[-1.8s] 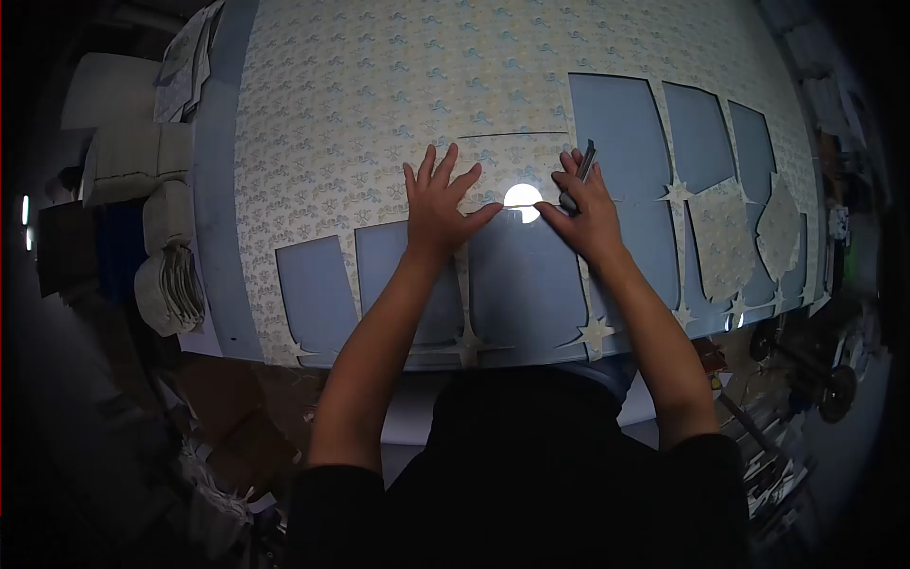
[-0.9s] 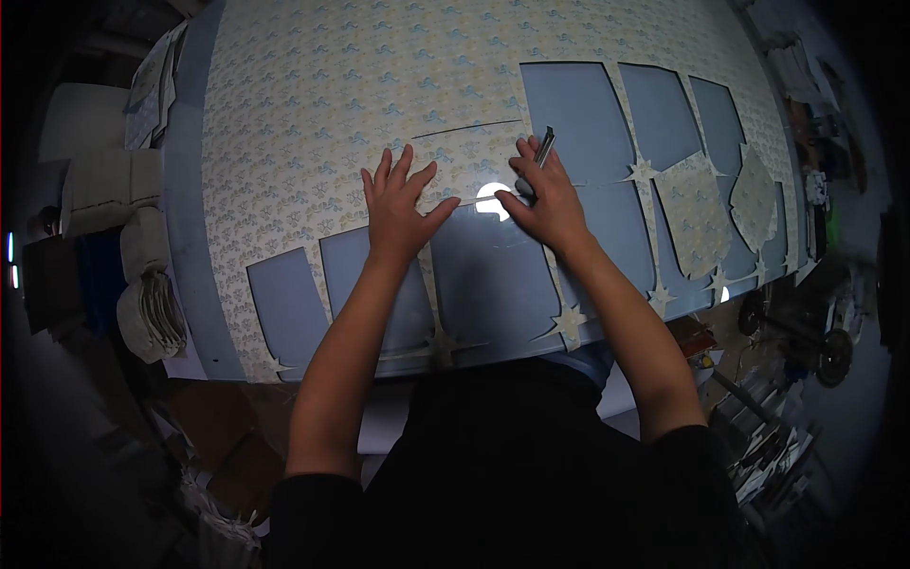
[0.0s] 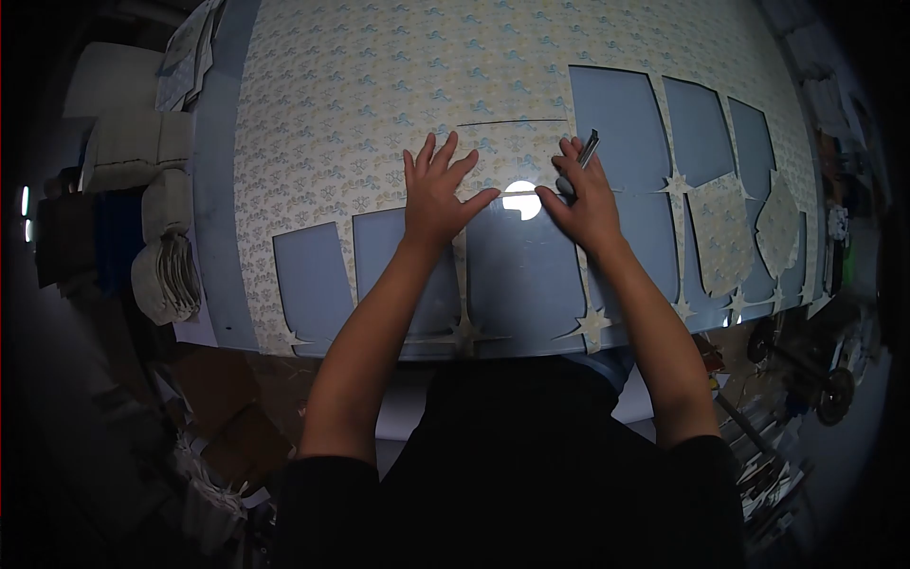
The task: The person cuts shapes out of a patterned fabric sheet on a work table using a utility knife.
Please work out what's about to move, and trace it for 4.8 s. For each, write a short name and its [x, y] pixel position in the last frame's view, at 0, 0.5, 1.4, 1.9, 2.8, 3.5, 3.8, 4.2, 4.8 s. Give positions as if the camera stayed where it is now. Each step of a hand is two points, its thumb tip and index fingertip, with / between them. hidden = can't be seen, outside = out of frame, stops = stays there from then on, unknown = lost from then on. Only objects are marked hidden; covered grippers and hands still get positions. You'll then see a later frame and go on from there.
grey utility knife: [580, 162] [580, 162] [580, 162] [581, 161] [580, 162] [578, 161] [577, 162] [587, 162] [605, 170]
right hand: [543, 193]/[557, 162] [544, 192]/[558, 161] [543, 192]/[558, 162] [541, 192]/[557, 160] [542, 192]/[557, 162] [542, 192]/[557, 162] [541, 192]/[555, 161] [547, 187]/[559, 160] [578, 174]/[590, 155]

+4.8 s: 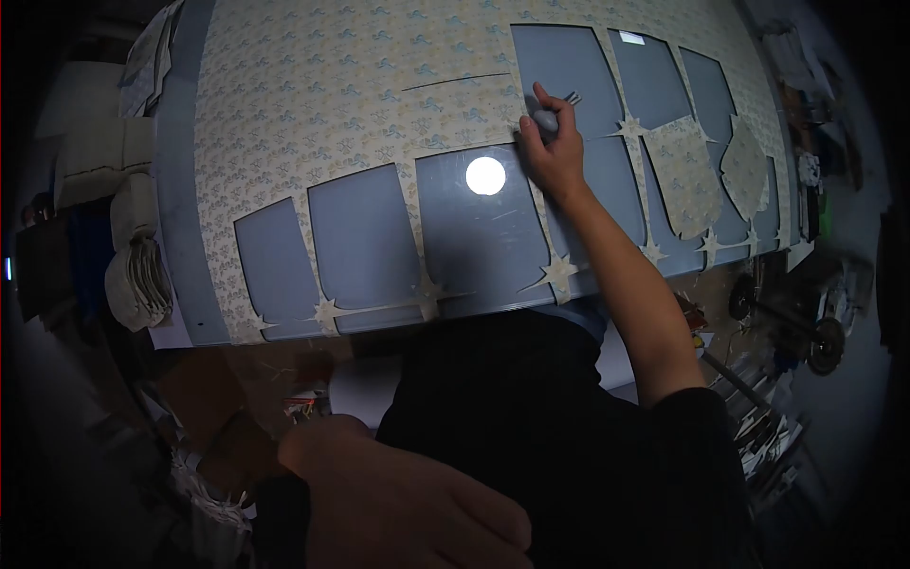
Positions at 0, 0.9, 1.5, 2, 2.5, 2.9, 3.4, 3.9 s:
grey utility knife: [552, 114] [599, 158] [553, 134] [536, 133] [532, 135] [533, 139] [541, 122] [542, 121]
left hand: outside outside [491, 117]/[478, 89] [491, 130]/[476, 71] stops
right hand: [524, 119]/[535, 101] [588, 158]/[596, 155] [546, 137]/[556, 124] [534, 142]/[540, 131] [530, 142]/[539, 130] [526, 140]/[533, 133] [542, 127]/[543, 116] [537, 130]/[532, 118]

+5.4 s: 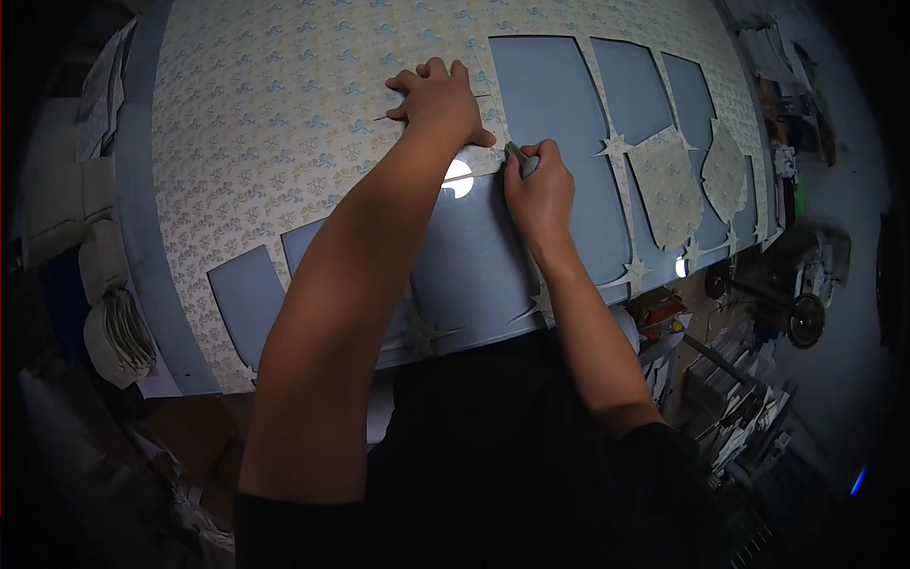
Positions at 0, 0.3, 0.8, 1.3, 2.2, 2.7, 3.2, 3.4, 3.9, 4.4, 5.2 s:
grey utility knife: [522, 159] [523, 157] [502, 83] [483, 38] [427, 26] [378, 39] [541, 46] [553, 109] [520, 144] [519, 144] [502, 160]
left hand: [487, 140]/[449, 66] [486, 139]/[449, 66] [485, 143]/[451, 64] [483, 144]/[450, 65] [483, 145]/[452, 65] [482, 142]/[451, 66] [483, 138]/[435, 68] [483, 138]/[432, 73] [477, 145]/[428, 87] [456, 164]/[428, 85] [440, 162]/[430, 94]
right hand: [511, 157]/[527, 157] [514, 157]/[526, 152] [497, 90]/[507, 77] [475, 45]/[485, 32] [427, 38]/[434, 23] [379, 50]/[379, 42] [532, 51]/[537, 46] [548, 118]/[550, 110] [523, 155]/[515, 148] [527, 149]/[516, 142] [511, 166]/[500, 157]

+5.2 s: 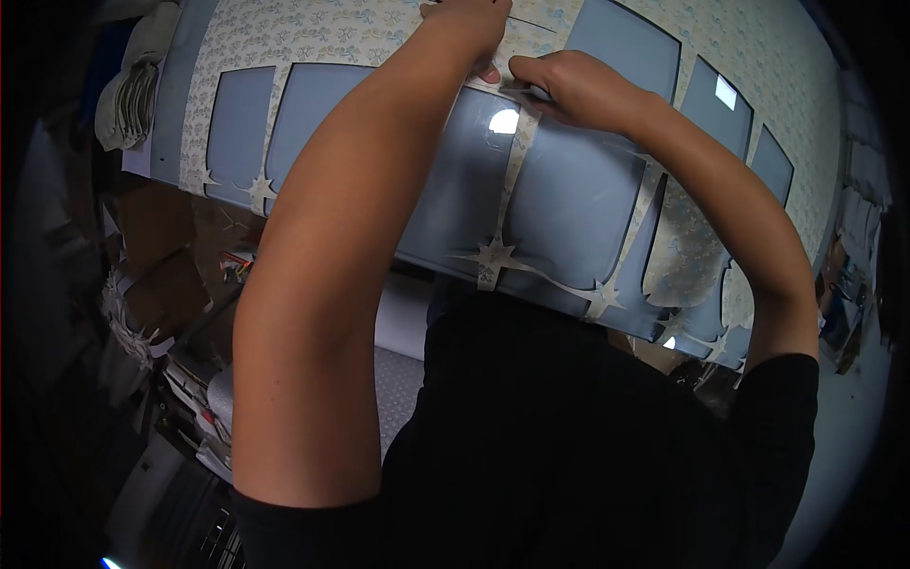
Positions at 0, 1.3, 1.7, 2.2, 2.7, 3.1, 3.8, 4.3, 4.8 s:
grey utility knife: [526, 90] [426, 71] [431, 60] [434, 45] [420, 48] [436, 33] [422, 38] [439, 50] [433, 63]
left hand: [475, 71]/[504, 10] [451, 43]/outside [448, 38]/outside [441, 36]/outside [436, 36]/outside [432, 41]/outside [419, 40]/outside [423, 37]/outside [429, 36]/outside
right hand: [534, 102]/[525, 84] [418, 79]/[430, 59] [425, 69]/[435, 49] [439, 50]/[424, 40] [420, 52]/[412, 41] [436, 46]/[429, 34] [426, 41]/[414, 39] [439, 62]/[431, 51] [419, 68]/[427, 60]

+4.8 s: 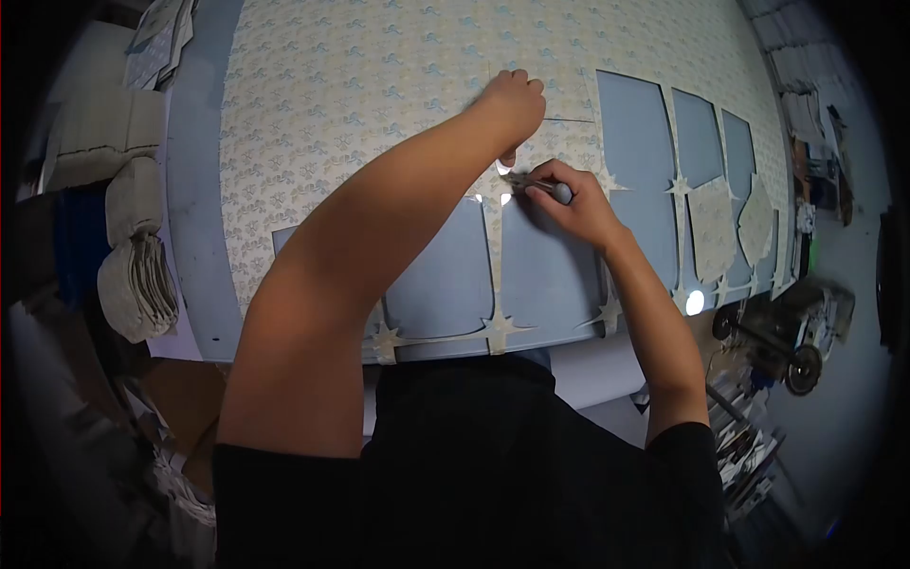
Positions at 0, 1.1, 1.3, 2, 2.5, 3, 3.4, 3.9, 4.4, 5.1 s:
grey utility knife: [540, 185] [518, 182] [512, 175] [504, 127] [502, 78] [568, 160] [445, 163] [510, 166] [508, 169] [525, 161]
clear acrylic cutting template with a slot: [552, 121] [552, 121] [552, 121] [552, 121] [552, 121] [537, 120] [426, 115] [416, 127] stops
left hand: [501, 153]/[524, 109] [508, 148]/[534, 109] [519, 142]/[540, 108] [508, 98]/[527, 81] [509, 89]/[518, 74] [486, 85]/[496, 63] [396, 146]/[387, 109] [392, 171]/[372, 135] [396, 176]/[372, 138] [416, 202]/[382, 136]
right hand: [531, 192]/[532, 183] [508, 189]/[518, 180] [499, 175]/[512, 170] [495, 125]/[508, 122] [488, 73]/[499, 67] [560, 160]/[570, 146] [438, 174]/[441, 146] [503, 175]/[504, 156] [498, 175]/[505, 152] [504, 166]/[508, 152]

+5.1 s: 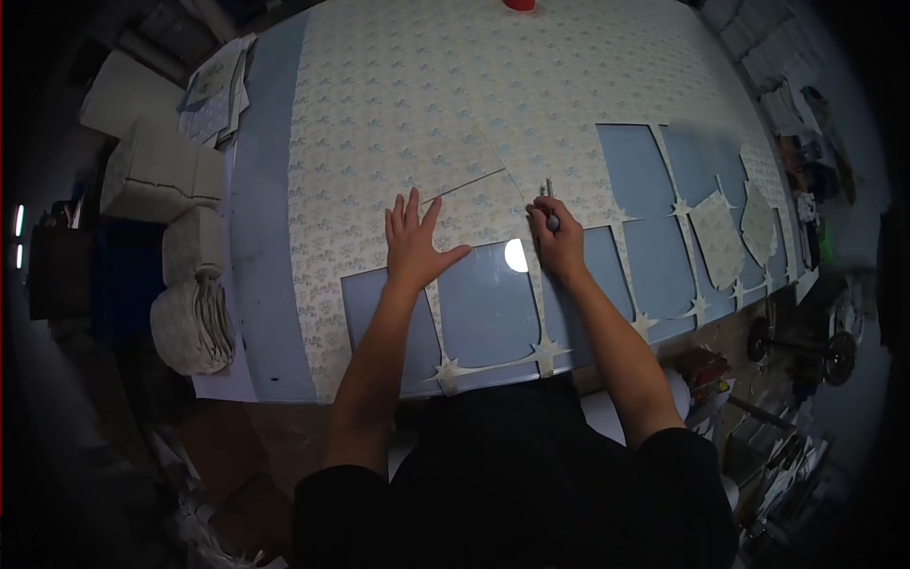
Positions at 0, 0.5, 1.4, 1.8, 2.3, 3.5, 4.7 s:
grey utility knife: [550, 206] [547, 214] [530, 213] stops
right hand: [534, 212]/[536, 201] [530, 222]/[532, 213] [509, 239]/[518, 222] [509, 239]/[518, 222] [511, 238]/[519, 221] [507, 242]/[512, 207] [508, 241]/[520, 224]

